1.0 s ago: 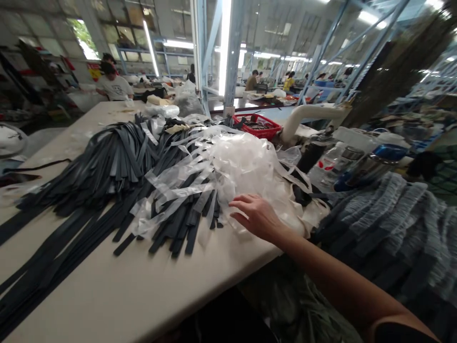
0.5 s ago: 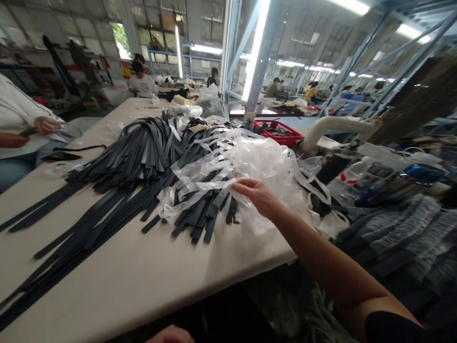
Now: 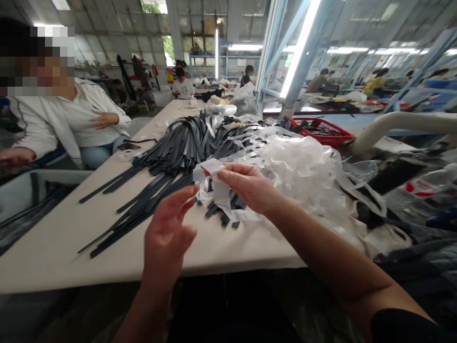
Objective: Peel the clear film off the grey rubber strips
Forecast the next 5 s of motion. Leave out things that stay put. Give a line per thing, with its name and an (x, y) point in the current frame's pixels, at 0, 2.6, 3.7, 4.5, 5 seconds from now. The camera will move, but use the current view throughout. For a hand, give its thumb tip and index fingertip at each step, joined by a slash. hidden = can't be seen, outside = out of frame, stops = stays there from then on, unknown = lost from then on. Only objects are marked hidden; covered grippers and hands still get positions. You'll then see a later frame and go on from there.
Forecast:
clear plastic film sleeve: (220, 191) outside (129, 291) (84, 312) (95, 307)
grey rubber strip: hidden hidden (214, 240) (186, 270) (191, 292)
left hand: (191, 233)/(185, 200) (117, 295)/(117, 313) (142, 287)/(144, 286) (122, 295)/(122, 296) (140, 294)/(143, 294)
right hand: (219, 173)/(217, 180) (233, 201)/(224, 200) (161, 285)/(149, 270) (184, 270)/(164, 258) (197, 289)/(175, 280)

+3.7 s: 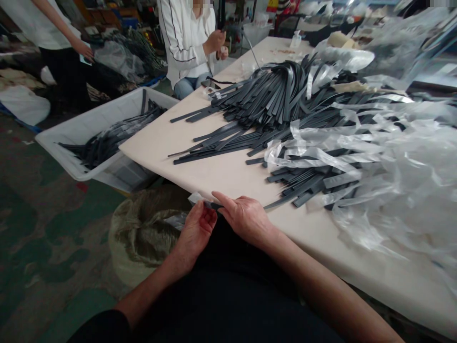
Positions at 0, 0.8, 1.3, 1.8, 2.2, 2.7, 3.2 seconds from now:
clear plastic film sleeve: (195, 199) (170, 194) (180, 195) (211, 207) (226, 216) (224, 224) (155, 241)
grey rubber strip: (275, 204) (243, 211) (249, 229) (264, 236) (249, 245) (241, 253) (169, 247)
left hand: (203, 202)/(205, 202) (190, 199)/(191, 199) (207, 205)/(207, 207) (219, 209)/(219, 213) (229, 218)/(228, 219) (226, 228)/(231, 226) unknown
right hand: (218, 209)/(212, 194) (246, 210)/(233, 192) (258, 231)/(242, 213) unknown

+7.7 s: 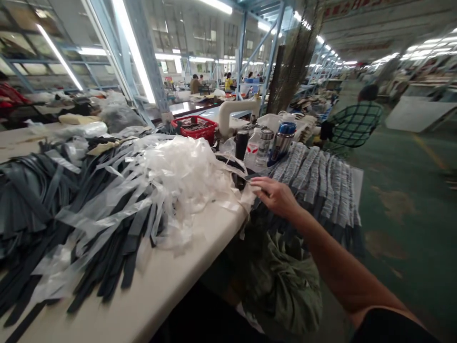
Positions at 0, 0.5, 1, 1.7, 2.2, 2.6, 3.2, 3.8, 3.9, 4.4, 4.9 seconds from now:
clear plastic film sleeve: hidden (217, 210) (181, 234) (173, 255) (156, 296) outside hidden hidden hidden hidden hidden
right hand: (255, 191)/(249, 185) (228, 211)/(228, 215) (200, 262)/(185, 267) (171, 283)/(164, 290) (157, 222)/(153, 231) (138, 197)/(135, 203) (117, 256)/(114, 263) outside outside outside outside

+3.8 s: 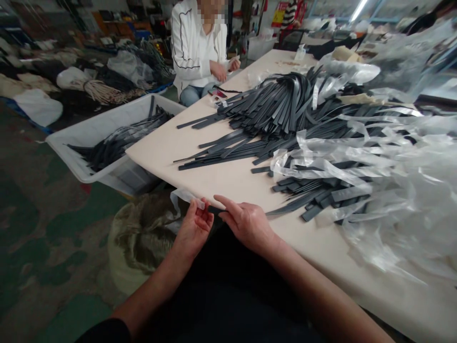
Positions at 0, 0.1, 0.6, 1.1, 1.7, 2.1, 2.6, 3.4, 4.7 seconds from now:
clear plastic film sleeve: (181, 196) (183, 196) (186, 210) (173, 206) (163, 203) (176, 200) (201, 211) (217, 219) (266, 279)
grey rubber strip: (284, 209) (282, 208) (279, 212) (232, 213) (229, 212) (239, 228) (233, 231) (242, 252) (272, 257)
left hand: (195, 202)/(198, 201) (197, 202)/(200, 202) (204, 207)/(204, 208) (191, 204)/(190, 206) (194, 206)/(195, 206) (201, 211)/(204, 209) (219, 220)/(223, 217) (224, 225)/(225, 223) (262, 248)/(266, 244)
right hand: (220, 213)/(214, 198) (216, 213)/(210, 198) (215, 210)/(208, 195) (235, 214)/(227, 196) (238, 213)/(227, 197) (250, 227)/(236, 208) (247, 233)/(233, 216) (251, 250)/(236, 249) (310, 207)/(286, 200)

